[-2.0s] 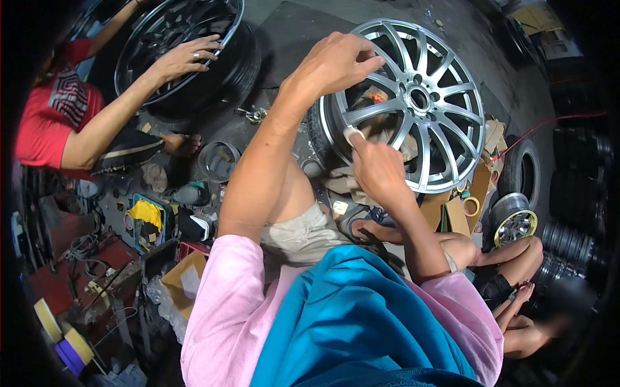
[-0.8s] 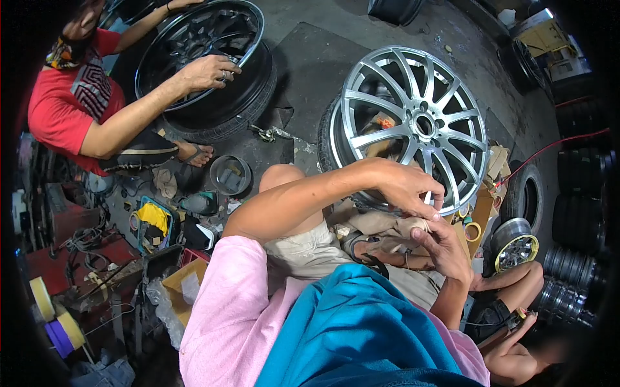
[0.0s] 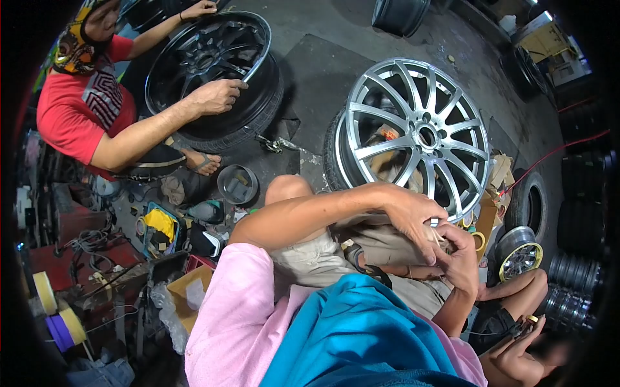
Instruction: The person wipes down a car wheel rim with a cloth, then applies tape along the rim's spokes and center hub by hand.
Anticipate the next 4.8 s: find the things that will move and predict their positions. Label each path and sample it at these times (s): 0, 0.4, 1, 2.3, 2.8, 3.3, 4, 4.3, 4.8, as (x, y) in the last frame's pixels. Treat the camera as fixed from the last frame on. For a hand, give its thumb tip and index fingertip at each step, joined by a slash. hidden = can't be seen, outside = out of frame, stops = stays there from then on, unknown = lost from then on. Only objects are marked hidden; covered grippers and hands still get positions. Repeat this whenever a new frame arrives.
beige cloth: (397, 235) (404, 223) (417, 193) (375, 213) (376, 209) (375, 207) (377, 208) (380, 208) (374, 210)
black wheel rim: (210, 68) (210, 68) (210, 68) (210, 68) (198, 69) (199, 69) (221, 57) (255, 74) (246, 83)
left hand: (426, 266)/(433, 234) (460, 219)/(438, 215) (432, 116)/(433, 119) (240, 38)/(236, 34) (133, 56)/(125, 56) (141, 45)/(136, 43) (191, 23)/(182, 22) (250, 40)/(240, 34) (281, 118)/(279, 106)
right hand: (425, 247)/(428, 239) (442, 217)/(435, 202) (458, 245)/(470, 232) (383, 214)/(379, 204) (386, 209)/(383, 202) stops

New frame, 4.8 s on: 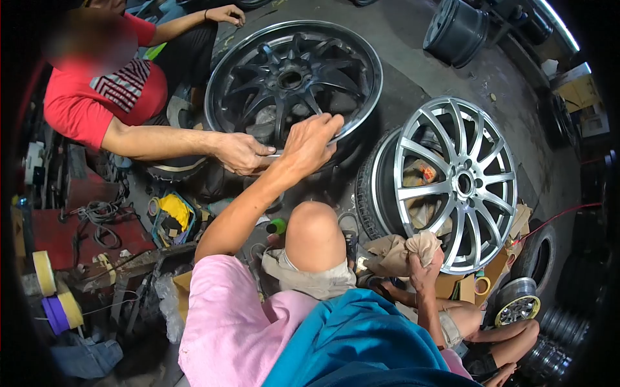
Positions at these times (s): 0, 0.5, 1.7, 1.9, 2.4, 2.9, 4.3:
black wheel rim: (294, 89) (288, 100) (299, 112) (299, 112) (298, 111) (298, 109) (274, 73)
left hand: (333, 142)/(334, 129) (305, 175)/(307, 173) (331, 177)/(335, 169) (342, 170)/(345, 163) (359, 148)/(359, 143) (367, 134)/(368, 131) (383, 108)/(387, 104)

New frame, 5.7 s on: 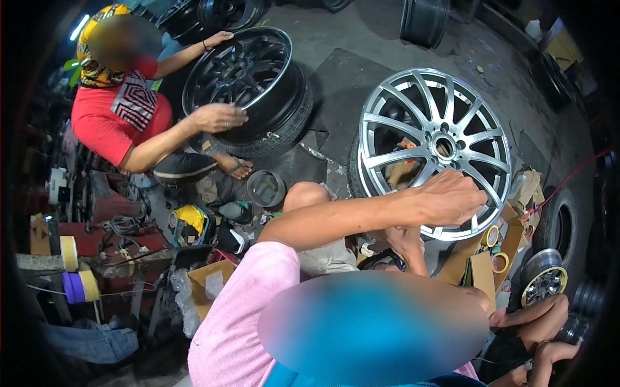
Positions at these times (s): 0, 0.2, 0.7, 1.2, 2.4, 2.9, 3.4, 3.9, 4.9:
beige cloth: (389, 233) (386, 228) (386, 214) (387, 213) (386, 213) (387, 213) (399, 253) (392, 232) (390, 226)
left hand: (472, 208)/(465, 204) (459, 198)/(452, 195) (388, 64)/(359, 39) (415, 107)/(411, 108) (426, 139)/(422, 136) (430, 143)/(424, 140) (407, 108)/(400, 105) (402, 105)/(398, 103) (375, 85)/(369, 90)
right hand: (383, 225)/(387, 211) (382, 217)/(384, 213) (386, 216)/(388, 203) (388, 215)/(386, 206) (384, 217)/(385, 206) (385, 215)/(385, 204) (404, 266)/(408, 254) (404, 247)/(400, 234) (394, 245)/(396, 229)

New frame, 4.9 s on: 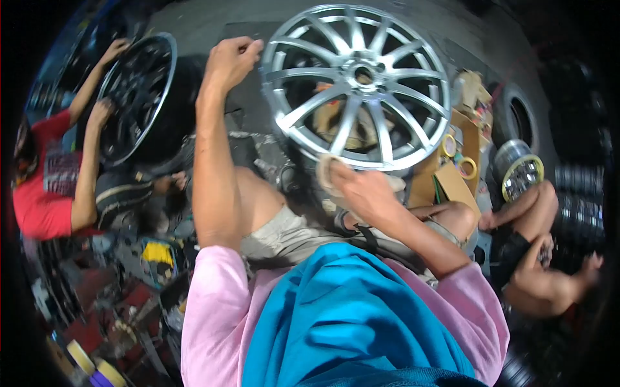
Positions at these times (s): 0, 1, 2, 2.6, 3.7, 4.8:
beige cloth: (332, 178) (332, 186) (430, 150) (447, 145) (350, 189) (361, 197)
left hand: (259, 42)/(256, 49) (287, 56)/(280, 66) (281, 55)/(276, 61) (290, 62)/(282, 65) (299, 64)/(291, 64) (299, 67)/(294, 65)
right hand: (346, 195)/(341, 179) (330, 188)/(330, 180) (452, 110)/(453, 106) (453, 136)/(454, 127) (364, 201)/(357, 187) (378, 205)/(369, 189)

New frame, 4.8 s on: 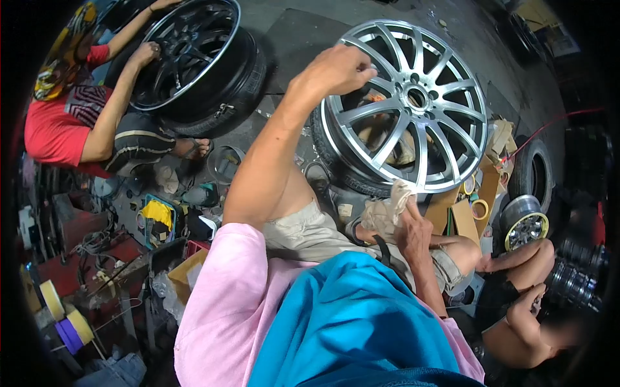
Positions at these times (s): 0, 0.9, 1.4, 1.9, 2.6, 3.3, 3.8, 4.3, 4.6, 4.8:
beige cloth: (389, 210) (355, 214) (371, 214) stops
small white and yellow tube: hidden hidden hidden hidden hidden (213, 227) (313, 224) (469, 213) (451, 205) (440, 200)
left hand: (372, 72)/(366, 69) (374, 86)/(366, 81) (284, 149)/(279, 135) (217, 192)/(214, 201) (257, 229)/(253, 234) (234, 243)/(238, 240) (450, 215)/(475, 198) (473, 214)/(488, 202) (445, 157)/(440, 150) (426, 171)/(418, 165)
right hand: (402, 222)/(399, 204) (362, 214)/(363, 205) (370, 224)/(369, 219) (368, 231)/(372, 231) (363, 231)/(368, 230) (364, 223)/(364, 220) (423, 219)/(421, 200) (461, 218)/(464, 208) (448, 211)/(448, 206) (438, 206)/(440, 196)

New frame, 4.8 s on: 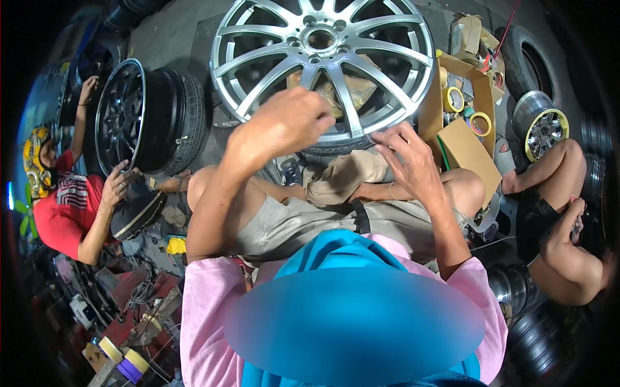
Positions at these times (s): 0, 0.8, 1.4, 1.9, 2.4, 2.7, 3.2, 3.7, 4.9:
small white and yellow tube: (380, 142) (387, 135) (387, 131) (387, 130) (385, 133) (388, 132) (386, 132) (386, 135) (381, 137)
left hand: (328, 121)/(321, 117) (345, 145)/(351, 134) (346, 146)/(355, 135) (345, 146)/(356, 135) (346, 145)/(356, 135) (344, 141)/(355, 132) (348, 143)/(355, 134) (351, 142)/(359, 134) (348, 136)/(354, 130)
right hand: (381, 149)/(378, 137) (379, 136)/(376, 125) (378, 138)/(376, 123) (378, 137)/(375, 124) (376, 141)/(374, 125) (380, 138)/(378, 123) (378, 139)/(375, 123) (377, 140)/(375, 126) (368, 138)/(369, 125)

